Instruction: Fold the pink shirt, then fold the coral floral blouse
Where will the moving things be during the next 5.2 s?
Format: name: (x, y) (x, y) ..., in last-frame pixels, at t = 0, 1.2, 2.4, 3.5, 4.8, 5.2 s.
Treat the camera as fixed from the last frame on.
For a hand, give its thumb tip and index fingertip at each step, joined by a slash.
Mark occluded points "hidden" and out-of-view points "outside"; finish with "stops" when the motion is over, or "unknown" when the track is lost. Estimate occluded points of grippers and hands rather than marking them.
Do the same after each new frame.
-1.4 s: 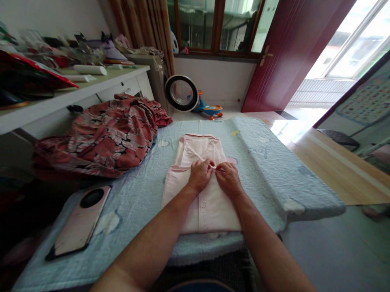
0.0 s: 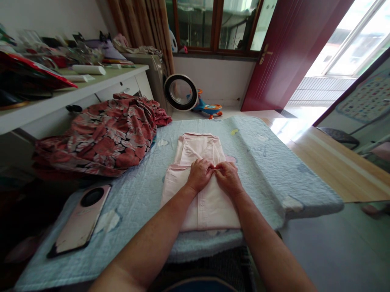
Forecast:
left hand: (213, 170)/(213, 170) (214, 171)/(212, 172) (216, 173)/(214, 174) (209, 170)/(211, 169) (201, 170)/(203, 171) (194, 183)/(195, 171)
right hand: (217, 171)/(215, 171) (221, 173)/(219, 172) (226, 173)/(223, 173) (228, 171)/(223, 169) (221, 171)/(219, 166) (205, 185)/(204, 173)

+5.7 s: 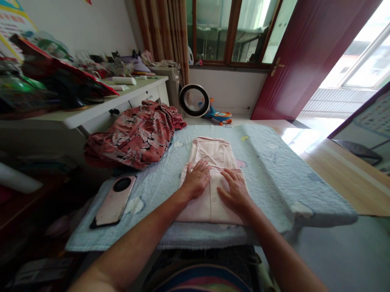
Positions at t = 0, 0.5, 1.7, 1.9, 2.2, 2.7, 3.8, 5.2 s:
left hand: (209, 177)/(213, 168) (216, 181)/(219, 172) (215, 179)/(220, 172) (215, 179)/(220, 172) (216, 179)/(220, 172) (215, 179)/(220, 172) (234, 184)/(238, 177) (227, 170)/(227, 170)
right hand: (219, 188)/(219, 173) (218, 204)/(215, 190) (225, 218)/(214, 200) (226, 214)/(214, 201) (226, 213)/(215, 201) (234, 211)/(227, 204) (255, 217)/(243, 202) (255, 218)/(243, 199)

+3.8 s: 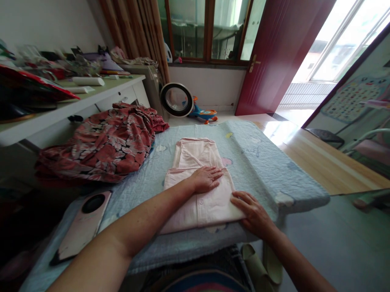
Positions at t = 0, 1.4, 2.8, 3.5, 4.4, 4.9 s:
left hand: (220, 184)/(224, 175) (213, 170)/(213, 170) (194, 171)/(195, 171) (199, 167)/(200, 165) (183, 169)/(186, 169) (178, 168)/(180, 168)
right hand: (243, 214)/(230, 201) (243, 215)/(230, 198) (244, 213)/(231, 199) (203, 165)/(202, 166) (210, 165)/(209, 168) (214, 167)/(216, 169)

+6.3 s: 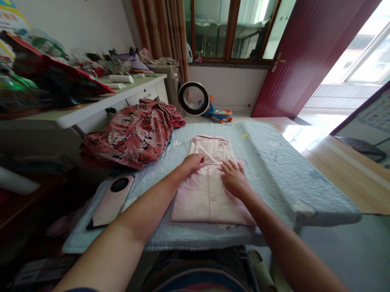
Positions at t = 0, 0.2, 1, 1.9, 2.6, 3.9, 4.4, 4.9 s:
left hand: (202, 165)/(203, 165) (201, 169)/(203, 167) (202, 166)/(200, 166) (196, 163)/(197, 162) (202, 174)/(209, 170) (208, 166)/(205, 165) (208, 164)/(200, 166) (211, 160)/(212, 161)
right hand: (221, 174)/(219, 167) (210, 180)/(208, 169) (209, 182)/(211, 169) (222, 177)/(223, 169) (222, 229)/(214, 203) (220, 214)/(210, 203) (220, 212)/(213, 209) (219, 212)/(213, 210)

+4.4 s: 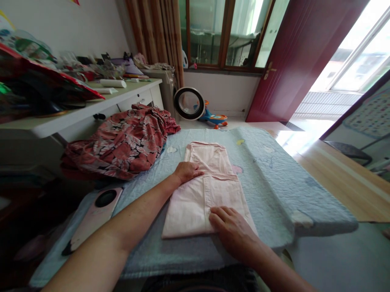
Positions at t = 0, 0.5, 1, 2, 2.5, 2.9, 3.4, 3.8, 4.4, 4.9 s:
pink shirt: (207, 191) (207, 191) (207, 192) (209, 155) (208, 149) (207, 152) stops
left hand: (203, 173)/(195, 174) (207, 168)/(208, 169) (212, 175)/(212, 174) unknown
right hand: (216, 227)/(209, 223) (215, 227)/(209, 224) (216, 228)/(210, 226) (222, 147)/(219, 149) (215, 131)/(212, 130) (217, 137)/(218, 130) (223, 144)/(227, 144) (221, 145)/(220, 142) (225, 147)/(226, 147) (223, 155)/(223, 153)

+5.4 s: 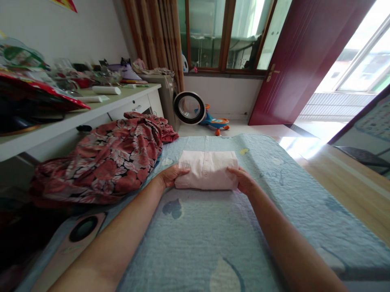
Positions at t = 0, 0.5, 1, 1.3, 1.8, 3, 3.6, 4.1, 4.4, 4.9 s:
pink shirt: (207, 170) (206, 170) (206, 171) (207, 170) (206, 171) (206, 168) (213, 156) (212, 210) (212, 212) (212, 208)
left hand: (192, 172)/(194, 168) (189, 173)/(186, 166) (180, 171)/(175, 166) (194, 161)/(193, 152) (206, 167)/(202, 159) (192, 156)/(193, 155) (186, 162)/(186, 156) (162, 224)/(179, 220) (207, 223)/(209, 203) (179, 207)/(180, 196)
right hand: (226, 169)/(225, 167) (226, 173)/(227, 168) (229, 174)/(234, 168) (218, 164)/(221, 156) (208, 166)/(210, 158) (224, 163)/(223, 162) (238, 164)/(234, 155) (260, 217)/(248, 214) (222, 212)/(217, 193) (210, 218)/(209, 206)

